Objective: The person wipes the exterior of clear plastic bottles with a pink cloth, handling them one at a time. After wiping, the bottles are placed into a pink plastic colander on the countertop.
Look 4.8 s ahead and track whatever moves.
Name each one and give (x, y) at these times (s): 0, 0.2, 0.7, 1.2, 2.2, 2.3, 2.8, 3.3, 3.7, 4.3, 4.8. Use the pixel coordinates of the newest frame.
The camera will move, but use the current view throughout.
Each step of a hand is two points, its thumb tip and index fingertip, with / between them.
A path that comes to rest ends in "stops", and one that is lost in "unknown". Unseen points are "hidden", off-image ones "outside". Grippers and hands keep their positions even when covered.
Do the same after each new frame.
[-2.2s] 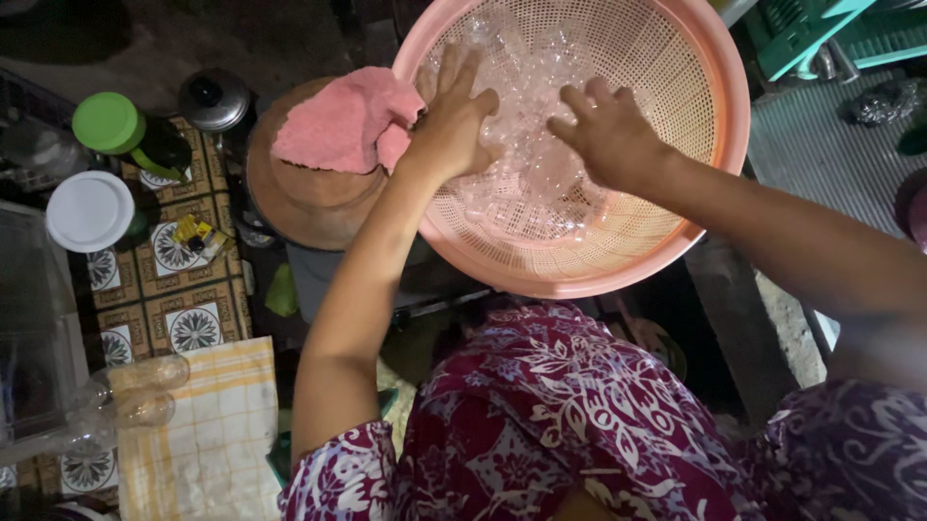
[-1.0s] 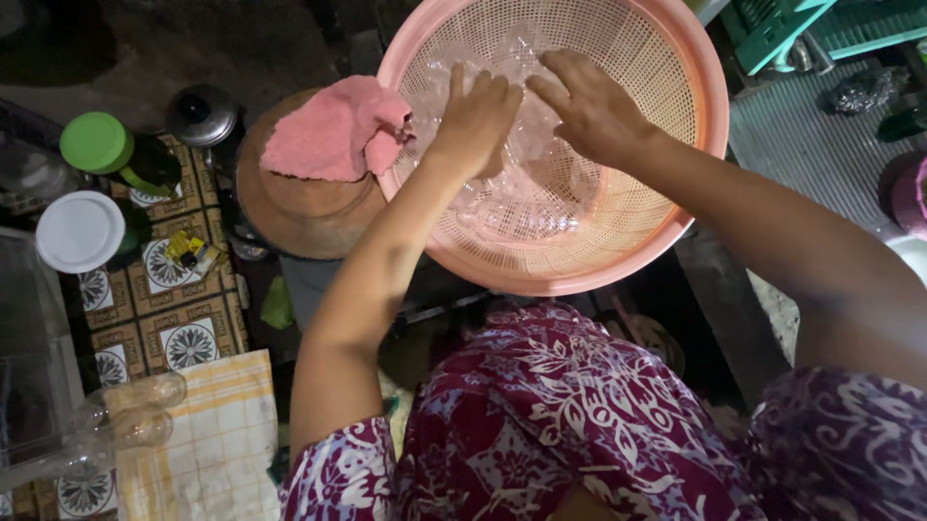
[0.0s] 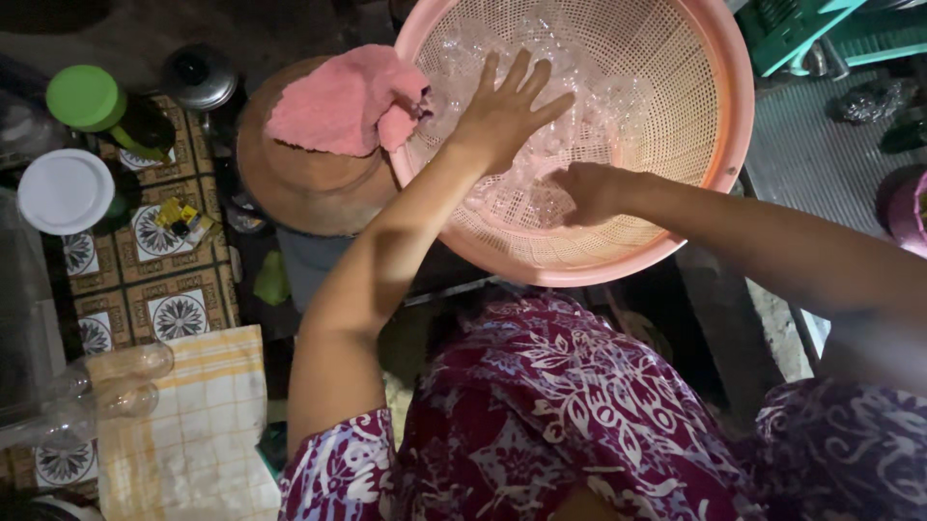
clear plastic bottle: (529, 205) (525, 207) (497, 206) (502, 207) hidden hidden hidden hidden hidden hidden hidden
clear plastic bottle: hidden hidden hidden hidden (575, 165) (572, 172) (543, 208) (533, 225) (535, 227) (543, 220) (542, 222)
clear plastic bottle: hidden hidden hidden hidden hidden hidden (558, 86) (556, 87) (542, 83) (541, 74) (532, 81)
left hand: (496, 134)/(568, 95) (499, 133)/(568, 93) (512, 168)/(561, 97) (522, 129)/(561, 87) (518, 234)/(517, 197) (516, 234)/(518, 194) (514, 252)/(533, 198) (518, 249)/(524, 209) (553, 233)/(556, 181) (547, 253)/(551, 200) (541, 250)/(546, 205)
right hand: (565, 227)/(547, 175) (570, 236)/(551, 183) (527, 246)/(508, 164) (517, 239)/(524, 184) (583, 172)/(601, 126) (574, 187)/(590, 136) (541, 255)/(557, 207) (561, 107)/(567, 54) (535, 99)/(541, 43) (556, 108)/(536, 32) (548, 67)/(525, 20)

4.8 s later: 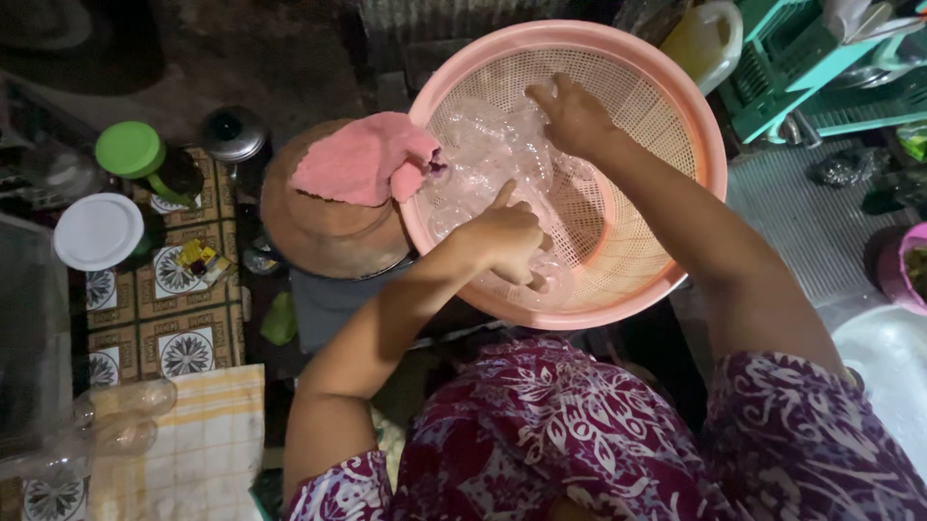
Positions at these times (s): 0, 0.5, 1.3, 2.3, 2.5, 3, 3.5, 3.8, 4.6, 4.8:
pink cloth: (366, 159) (366, 159) (366, 159) (366, 159) (366, 159) (376, 155) (643, 55) (645, 81) (526, 145) (483, 175)
clear plastic bottle: (532, 140) (530, 131) (539, 121) (534, 125) (538, 136) (538, 136) hidden hidden hidden hidden
left hand: (538, 296)/(544, 253) (540, 301)/(538, 257) (540, 305)/(537, 261) (546, 305)/(551, 250) (549, 285)/(554, 236) (443, 142)/(443, 134) outside/(618, 24) outside/(598, 11) (510, 144)/(496, 107) (482, 170)/(462, 145)
right hand: (546, 126)/(526, 85) (554, 133)/(538, 98) (557, 135)/(550, 91) (559, 147)/(537, 78) (565, 135)/(536, 78) (547, 123)/(538, 88) (593, 77)/(610, 38) (669, 68)/(675, 25) (552, 121)/(589, 56) (531, 190)/(540, 133)

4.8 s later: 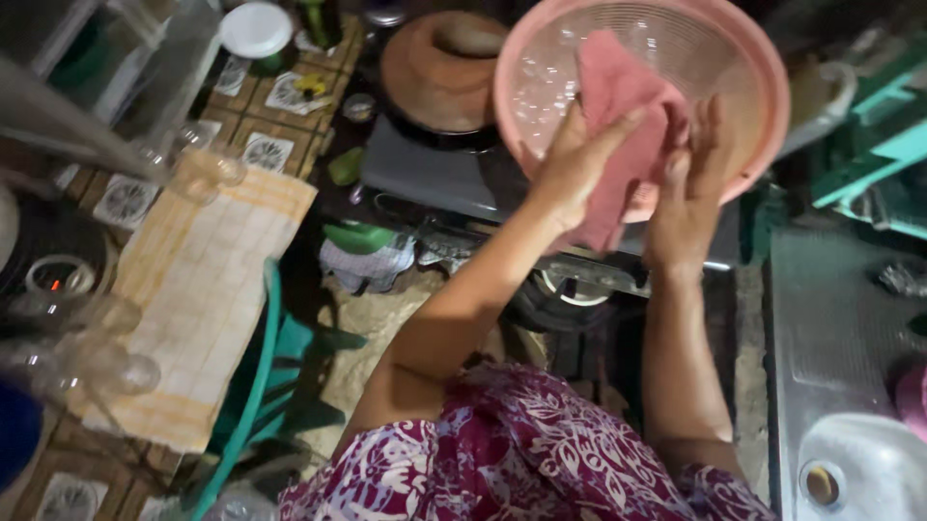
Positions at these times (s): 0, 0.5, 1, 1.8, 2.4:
pink cloth: (626, 130) (486, 149) (442, 176) (472, 209) (721, 272)
clear plastic bottle: (90, 314) (90, 314) (90, 314) (220, 259) (680, 271)
left hand: (629, 124)/(621, 92) (505, 162)/(507, 155) (256, 221)/(218, 201) (159, 239)/(142, 222) (558, 206)/(565, 191)
right hand: (679, 161)/(718, 110) (513, 136)/(505, 117) (459, 150)/(454, 153) (519, 184)/(500, 181) (838, 291)/(789, 233)

